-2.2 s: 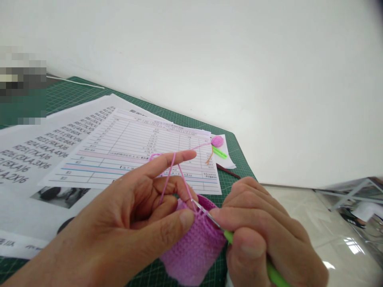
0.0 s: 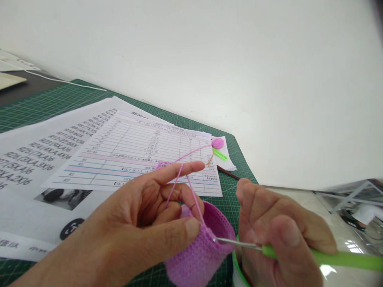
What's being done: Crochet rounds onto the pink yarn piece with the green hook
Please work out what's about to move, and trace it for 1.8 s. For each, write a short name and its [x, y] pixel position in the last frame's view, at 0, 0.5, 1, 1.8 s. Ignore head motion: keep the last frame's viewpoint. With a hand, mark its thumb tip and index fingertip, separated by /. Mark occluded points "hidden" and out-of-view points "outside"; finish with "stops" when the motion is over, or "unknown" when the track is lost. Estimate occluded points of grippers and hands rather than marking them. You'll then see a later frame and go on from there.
pink crocheted piece: [197, 249] [200, 247] [194, 239] [179, 233]
green crochet hook: [299, 256] [248, 251] [237, 248] [245, 214]
left hand: [202, 222]/[193, 165] [200, 225]/[190, 167] [198, 215]/[174, 144] [192, 183]/[174, 134]
right hand: [282, 218]/[263, 258] [233, 221]/[225, 223] unknown

